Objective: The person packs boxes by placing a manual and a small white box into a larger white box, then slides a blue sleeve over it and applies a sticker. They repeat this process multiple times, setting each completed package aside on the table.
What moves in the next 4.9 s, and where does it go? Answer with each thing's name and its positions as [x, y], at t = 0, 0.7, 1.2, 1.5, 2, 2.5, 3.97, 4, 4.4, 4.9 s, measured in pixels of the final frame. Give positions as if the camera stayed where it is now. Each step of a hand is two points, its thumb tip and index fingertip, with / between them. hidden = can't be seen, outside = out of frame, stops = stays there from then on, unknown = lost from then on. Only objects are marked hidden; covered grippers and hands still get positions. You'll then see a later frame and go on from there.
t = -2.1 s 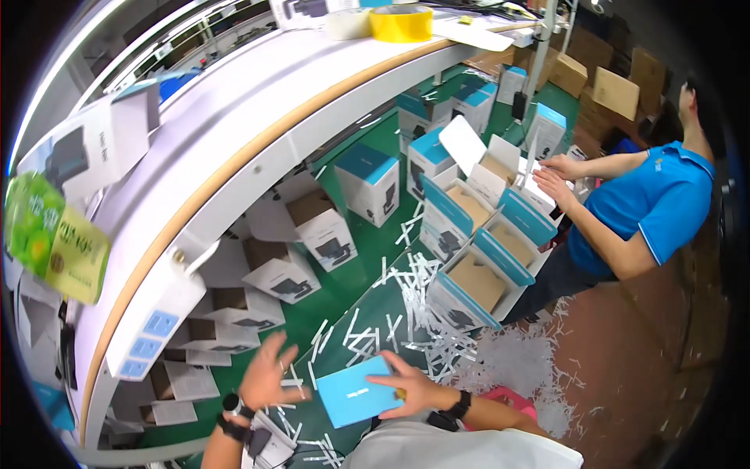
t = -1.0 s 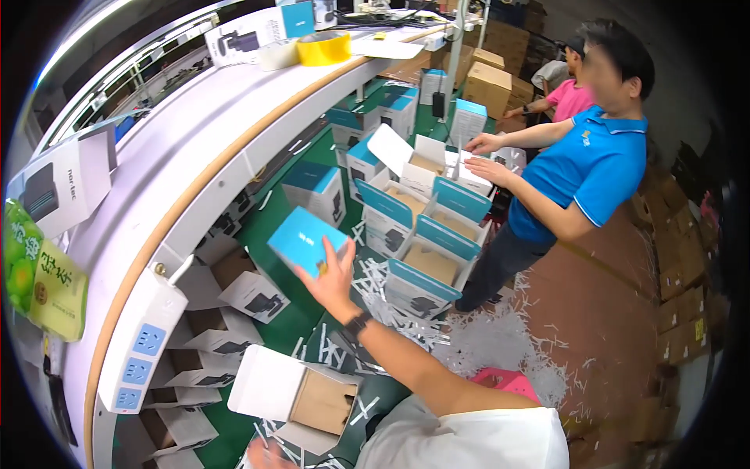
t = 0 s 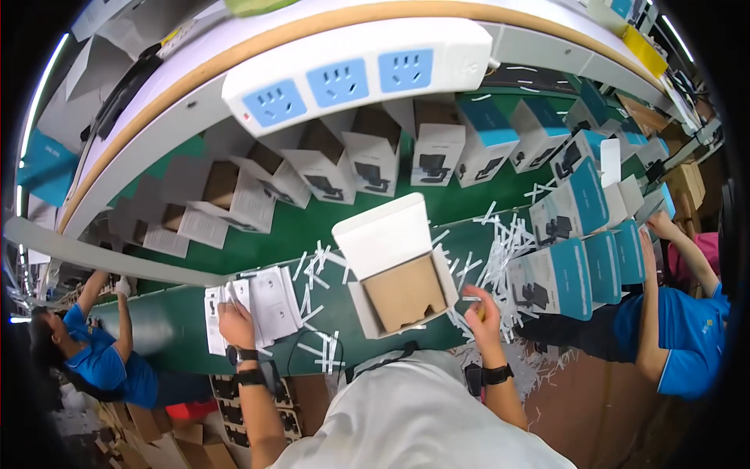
white product box with blue lid: [401, 287] [383, 298] [378, 294] [373, 294] [369, 291] [356, 310] [353, 306] [352, 306] [361, 301] [448, 329]
small yellow pick tool: [480, 312] [436, 334] [444, 289] [414, 297] [383, 281] [388, 311] hidden hidden hidden hidden
left hand: [237, 302]/[234, 308] [370, 333]/[352, 301] [386, 334]/[397, 307] [385, 336]/[395, 309] [380, 341]/[390, 317] [380, 344]/[378, 319] [361, 342]/[361, 310] [365, 342]/[366, 310] [361, 330]/[356, 278] [403, 173]/[406, 158]
right hand: [461, 312]/[467, 293] [417, 344]/[413, 309] [431, 283]/[440, 280] [397, 287]/[407, 285] [362, 281]/[370, 274] [372, 315]/[380, 308] [395, 344]/[393, 329] [393, 345]/[390, 331] [370, 332]/[369, 290] [430, 364]/[455, 329]

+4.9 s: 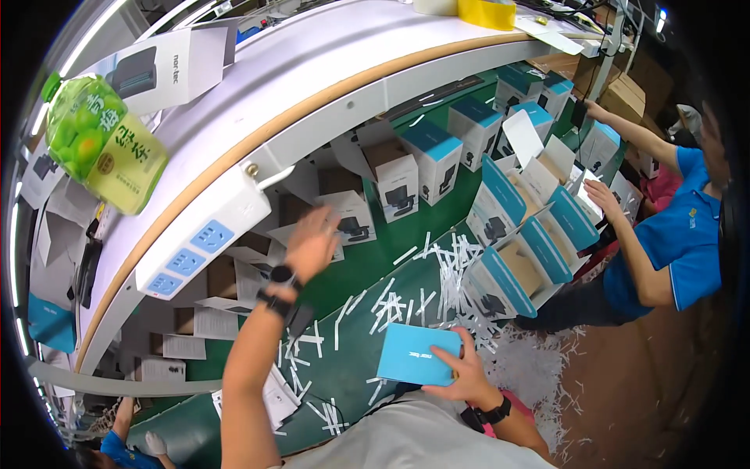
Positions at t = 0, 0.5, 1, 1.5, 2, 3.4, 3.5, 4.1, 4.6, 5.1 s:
white product box with blue lid: [418, 355] [419, 336] [361, 190] [387, 207] stops
white product box with blue lid: [348, 215] [350, 338] [390, 362] [381, 368] [376, 368] [357, 341] [356, 341] [354, 345] [357, 344] [351, 346]
small yellow pick tool: hidden hidden [410, 173] [433, 360] hidden [403, 319] [402, 319] [400, 317] [382, 321] [387, 326]
white folded manual: hidden hidden [244, 406] [237, 394] [285, 425] hidden hidden hidden hidden hidden
left hand: [338, 240]/[335, 226] [313, 374]/[321, 364] [304, 378]/[297, 366] [256, 395]/[253, 402] [318, 436]/[292, 436] [387, 372]/[375, 344] [384, 371]/[373, 345] [384, 373]/[372, 348] [380, 373]/[372, 348] [376, 374]/[368, 349]
right hand: [427, 388]/[434, 351] [444, 363]/[468, 329] [374, 188]/[402, 168] [419, 377]/[413, 337] [410, 374]/[407, 335] [394, 320]/[394, 312] [393, 321]/[396, 313] [390, 319]/[391, 313] [369, 324]/[374, 318] [374, 327]/[380, 321]

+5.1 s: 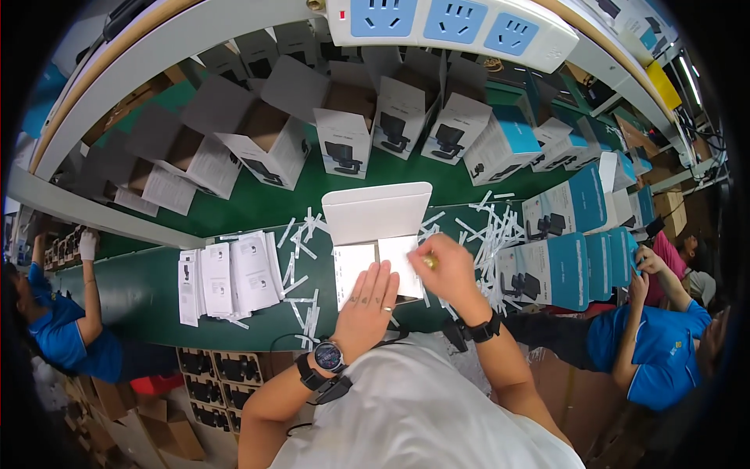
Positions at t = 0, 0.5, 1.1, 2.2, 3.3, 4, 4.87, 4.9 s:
white product box with blue lid: [377, 263] [387, 262] [383, 260] [356, 264] [348, 269] [343, 272] [351, 273] [353, 274]
small yellow pick tool: [429, 260] [399, 263] [360, 266] [423, 204] [460, 276] hidden hidden hidden
left hand: [385, 306]/[393, 274] [395, 317]/[403, 297] [389, 317]/[392, 301] [376, 320]/[375, 276] [350, 299]/[337, 277] [332, 309]/[323, 285] [348, 305]/[319, 238] [357, 301]/[332, 241]
right hand: [414, 255]/[423, 252] [331, 275]/[339, 269] [343, 266]/[353, 260] [408, 177]/[394, 174] [450, 280]/[455, 253] [387, 308]/[383, 289] [371, 313]/[366, 251] [371, 314]/[368, 251]

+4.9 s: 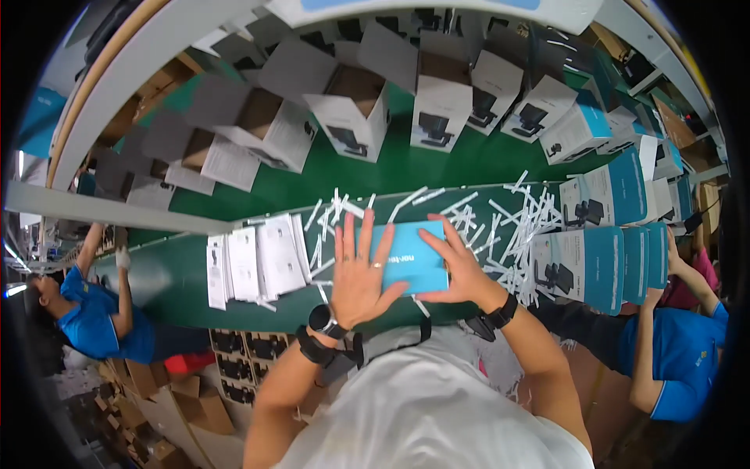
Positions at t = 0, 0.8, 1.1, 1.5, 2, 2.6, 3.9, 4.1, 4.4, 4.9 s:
white product box with blue lid: [408, 258] [447, 247] [496, 274] [515, 292] [555, 134] [549, 129] stops
white product box with blue lid: [493, 93] [493, 93] [493, 93] [483, 157] [436, 230] [441, 230] [431, 245] stops
small yellow pick tool: hidden hidden hidden [527, 335] [516, 302] [498, 261] [505, 262] [501, 254] [500, 255] [483, 258]
white folded manual: hidden hidden hidden hidden [243, 267] [257, 247] hidden hidden hidden hidden
left hand: [407, 286]/[385, 223] [425, 213]/[436, 178] [506, 84]/[517, 58] [463, 192]/[460, 191] [399, 282]/[417, 267] [272, 256]/[260, 261] [442, 296]/[463, 266] [440, 297]/[461, 268] [439, 299]/[460, 268] [438, 302]/[446, 277]
right hand: [421, 299]/[421, 233] [450, 294]/[478, 236] [480, 316]/[522, 277] [496, 323]/[542, 303] [541, 132]/[576, 146] [480, 253]/[487, 246] [490, 254]/[496, 251] [488, 247]/[494, 244] [487, 248]/[493, 247] [410, 242]/[419, 237]

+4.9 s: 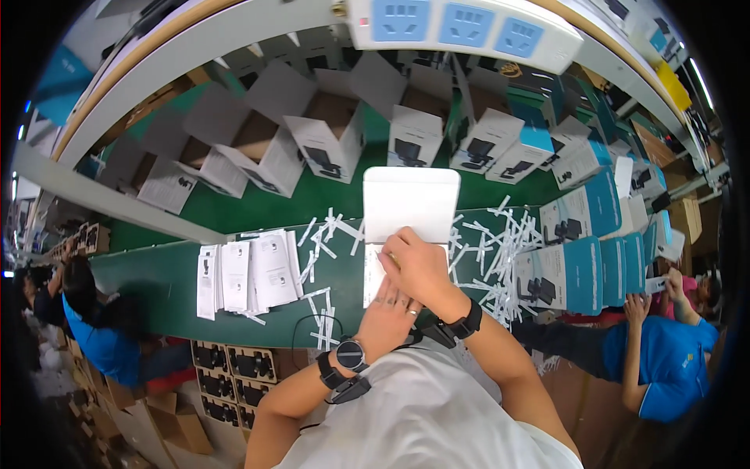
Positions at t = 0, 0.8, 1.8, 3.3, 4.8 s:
white product box with blue lid: [407, 260] [395, 278] [391, 275] [476, 287] [480, 126]
white product box with blue lid: [416, 132] [416, 132] [416, 132] [465, 134] [453, 258]
small yellow pick tool: [451, 271] [416, 273] [438, 321] hidden [483, 287]
white folded manual: hidden hidden [235, 272] hidden [253, 249]
left hand: [409, 315]/[417, 291] [401, 317]/[401, 290] [380, 312]/[375, 282] [439, 133]/[454, 104] [263, 265]/[246, 280]
right hand: [381, 256]/[389, 251] [402, 279]/[402, 270] [418, 320]/[424, 299] [448, 330]/[478, 292] [460, 276]/[480, 267]

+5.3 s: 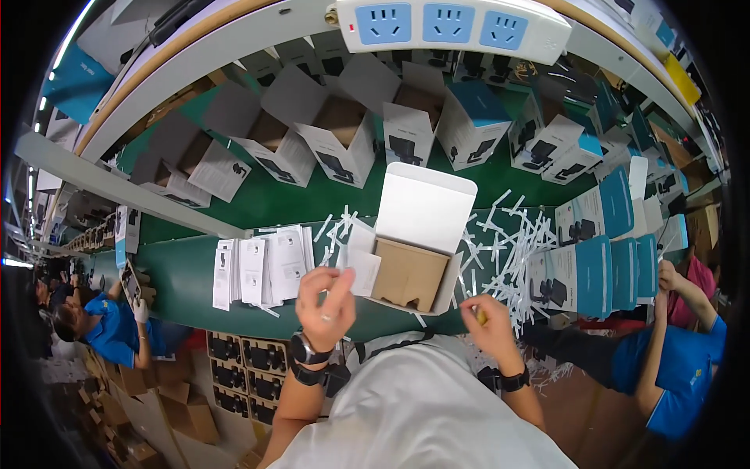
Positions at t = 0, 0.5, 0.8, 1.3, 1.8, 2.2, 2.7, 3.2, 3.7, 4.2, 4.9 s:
white product box with blue lid: [412, 269] [412, 269] [412, 269] [412, 269] [382, 267] [378, 267] [385, 265] [358, 278] [346, 278] [343, 277] [351, 275]
small yellow pick tool: [480, 317] [474, 317] [458, 321] [460, 317] [442, 285] [420, 284] [350, 270] [379, 283] hidden hidden [402, 325]
white folded manual: [359, 271] [359, 294] [360, 282] hidden hidden hidden hidden hidden hidden hidden hidden
white adhesive backing strip: hidden hidden hidden hidden hidden hidden hidden [359, 299] [347, 297] [341, 298] hidden
left hand: [341, 281]/[346, 266] [355, 303]/[355, 297] [349, 295]/[346, 280] [344, 283]/[328, 258] [385, 315]/[398, 286] [386, 315]/[395, 287] [386, 325]/[389, 309] [374, 322]/[375, 295] [357, 316]/[358, 295] [352, 318]/[354, 301] [341, 306]/[334, 285]
right hand: [460, 314]/[465, 303] [460, 306]/[455, 302] [448, 312]/[444, 308] [440, 314]/[441, 297] [432, 281]/[435, 275] [405, 273]/[412, 270] [346, 261]/[353, 255] [371, 282]/[366, 274] [348, 292]/[351, 285] [343, 301]/[346, 292] [385, 319]/[387, 303]

